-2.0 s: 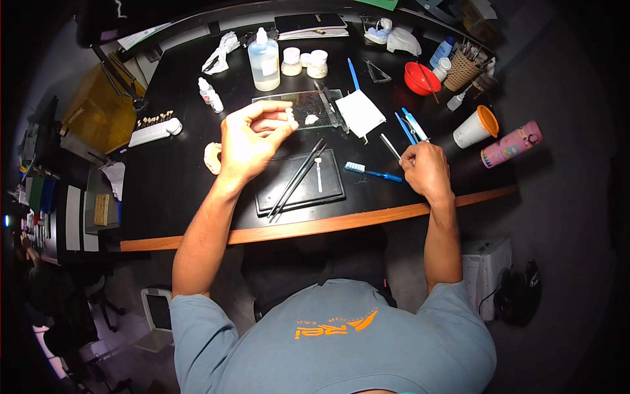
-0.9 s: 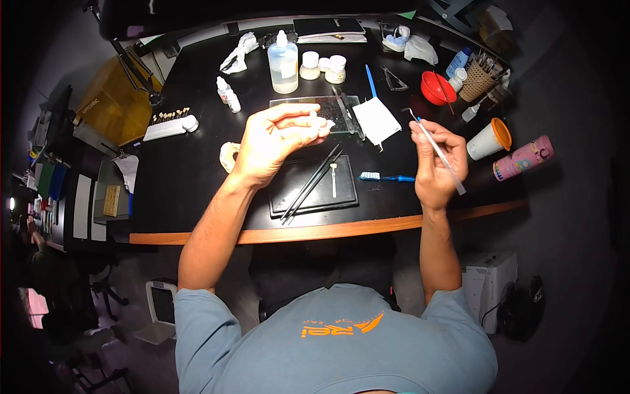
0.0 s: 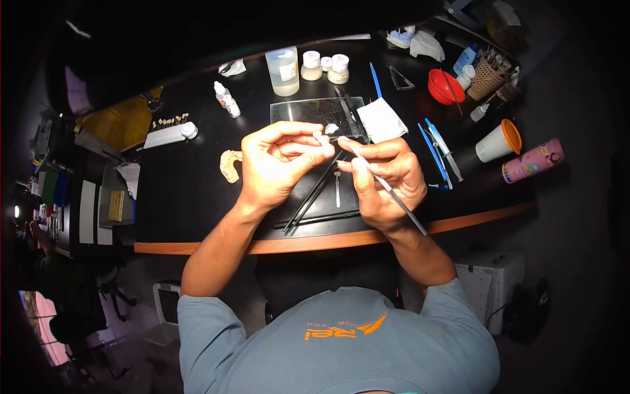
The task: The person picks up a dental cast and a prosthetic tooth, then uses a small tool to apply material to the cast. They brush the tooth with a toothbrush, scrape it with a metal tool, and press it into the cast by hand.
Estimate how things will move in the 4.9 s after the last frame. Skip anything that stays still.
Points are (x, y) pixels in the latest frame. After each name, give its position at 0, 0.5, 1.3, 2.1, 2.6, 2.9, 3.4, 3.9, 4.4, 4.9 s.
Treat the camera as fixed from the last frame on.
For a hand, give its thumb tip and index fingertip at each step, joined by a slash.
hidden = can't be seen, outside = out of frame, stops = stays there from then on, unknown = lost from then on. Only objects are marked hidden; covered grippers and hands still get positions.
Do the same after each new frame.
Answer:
thin metal dental tool: (383, 182) (377, 189) (376, 186) (376, 185) (377, 187) (376, 189) (377, 187) (378, 190) (381, 183) (431, 148)
small white prosthetic tooth: (323, 140) (324, 142) hidden (323, 140) (323, 141) (321, 142) (323, 142) (325, 142) (325, 141) (250, 110)
right hand: (352, 163)/(368, 165) (345, 162)/(362, 171) (346, 164)/(361, 171) (347, 163)/(361, 169) (348, 164)/(362, 169) (347, 167)/(361, 170) (350, 164)/(364, 167) (348, 167)/(364, 174) (354, 161)/(368, 164) (424, 144)/(430, 145)

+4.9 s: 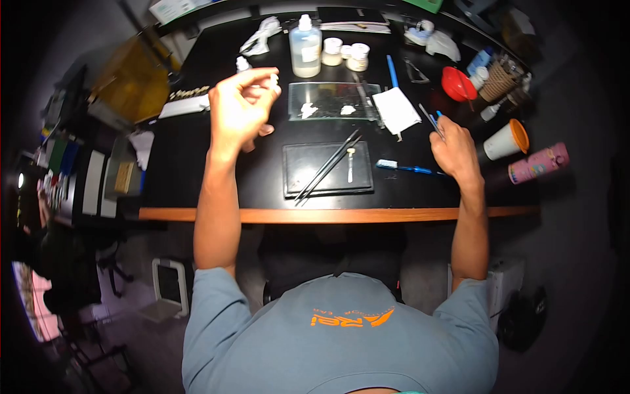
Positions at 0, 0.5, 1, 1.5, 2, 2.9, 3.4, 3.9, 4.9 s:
thin metal dental tool: (442, 136) (444, 159) (447, 165) (446, 163) (450, 166) (445, 162) (445, 162) (447, 164) (437, 162)
small white prosthetic tooth: (275, 81) (256, 122) (255, 116) (243, 121) (247, 116) hidden hidden hidden hidden
horseshoe-shaped pinkish dental cast: (256, 136) (256, 136) (256, 136) (256, 136) (256, 128) (252, 125) (256, 125) (258, 124) (347, 79)
left hand: (276, 91)/(274, 74) (252, 127)/(257, 119) (250, 123)/(257, 111) (245, 125)/(244, 112) (248, 123)/(249, 107) (259, 126)/(251, 124) (257, 132)/(252, 122) (258, 133)/(256, 114) (338, 91)/(342, 73)
right hand: (435, 132)/(442, 133) (438, 156)/(447, 157) (439, 161)/(448, 163) (436, 157)/(445, 160) (435, 158)/(445, 160) (433, 157)/(441, 160) (434, 159)/(442, 160) (433, 159)/(442, 160) (414, 119)/(416, 100)

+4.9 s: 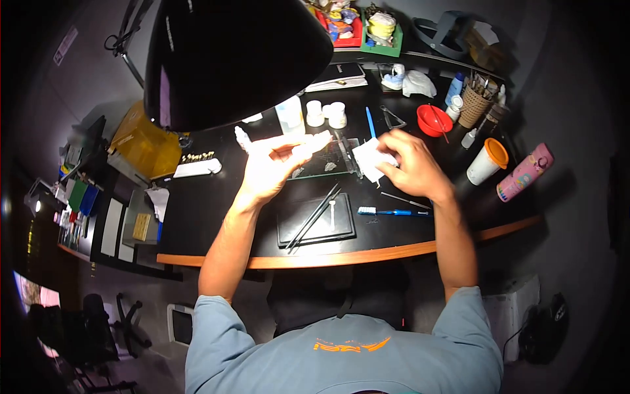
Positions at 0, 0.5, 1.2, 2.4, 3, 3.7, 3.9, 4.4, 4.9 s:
small white prosthetic tooth: hidden (335, 160) (334, 173) (332, 168) hidden hidden hidden (360, 146) (363, 147)
horseshoe-shaped pinkish dental cast: (312, 144) (326, 169) (329, 180) (327, 179) (325, 177) (325, 177) (324, 174) (352, 157) (354, 159)
left hand: (308, 155)/(311, 139) (318, 170)/(322, 164) (323, 179)/(324, 173) (331, 191)/(329, 172) (333, 192)/(331, 166) (329, 187)/(330, 170) (328, 185)/(328, 167) (353, 168)/(356, 143) (358, 172)/(360, 148)
right hand: (380, 166)/(379, 149) (339, 170)/(337, 158) (338, 181)/(337, 169) (339, 181)/(336, 168) (336, 183)/(335, 170) (334, 182)/(332, 165) (334, 183)/(334, 168) (352, 162)/(356, 137) (357, 163)/(361, 140)

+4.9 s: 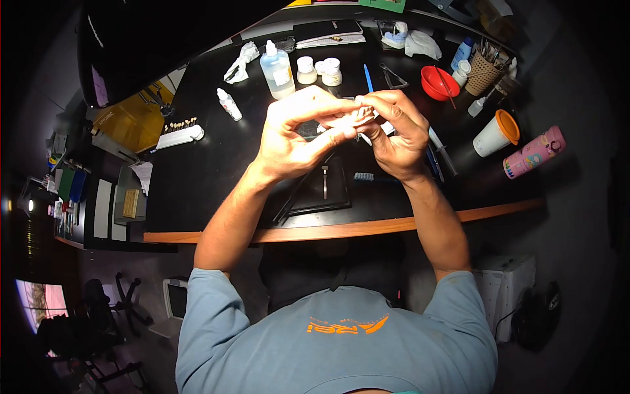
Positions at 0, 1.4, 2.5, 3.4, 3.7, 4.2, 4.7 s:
horseshoe-shaped pinkish dental cast: (349, 119) (334, 119) (334, 138) (332, 138) (333, 140) stops
left hand: (355, 135)/(357, 106) (325, 130)/(318, 92) (321, 127)/(343, 105) (318, 126)/(343, 106) (322, 127)/(348, 111) (320, 128)/(349, 113) (319, 127)/(345, 108)
right hand: (353, 124)/(359, 96) (347, 137)/(342, 123) (324, 165)/(338, 129) (321, 163)/(336, 135) (315, 171)/(337, 135) (314, 172)/(334, 140) (316, 166)/(331, 138)

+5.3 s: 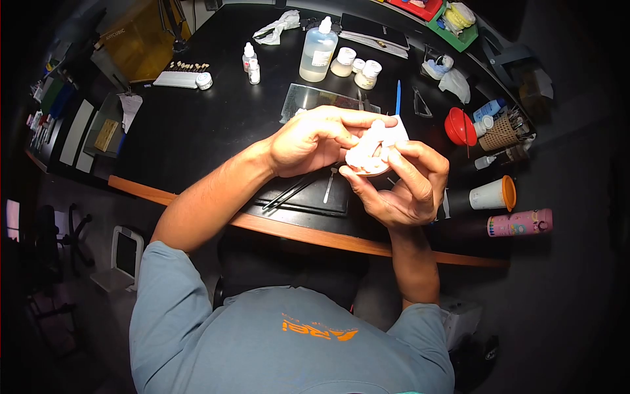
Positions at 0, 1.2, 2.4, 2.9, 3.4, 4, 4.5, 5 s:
horseshoe-shaped pinkish dental cast: (371, 154) (368, 154) (376, 152) (387, 134) (378, 132) (375, 133) (374, 134) (386, 132)
left hand: (355, 138)/(391, 121) (364, 139)/(390, 122) (350, 130)/(391, 115) (370, 149)/(385, 95) (375, 156)/(387, 115) (372, 158)/(386, 121) (372, 159)/(384, 125) (373, 152)/(386, 123)
right hand: (345, 172)/(388, 154) (343, 176)/(383, 155) (350, 177)/(404, 154) (394, 154)/(416, 117) (410, 136)/(391, 117) (407, 132)/(383, 126) (409, 133)/(383, 124) (409, 149)/(411, 106)

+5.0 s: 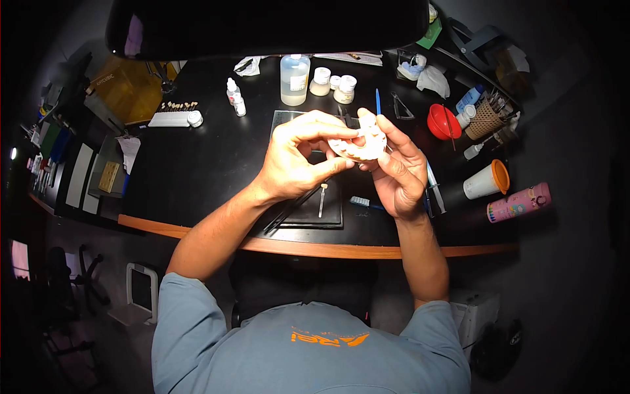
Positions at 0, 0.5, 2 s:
left hand: (351, 164)/(358, 135) (351, 165)/(359, 141) (349, 171)/(361, 149)
right hand: (384, 155)/(379, 115) (386, 161)/(378, 117) (386, 168)/(376, 123)

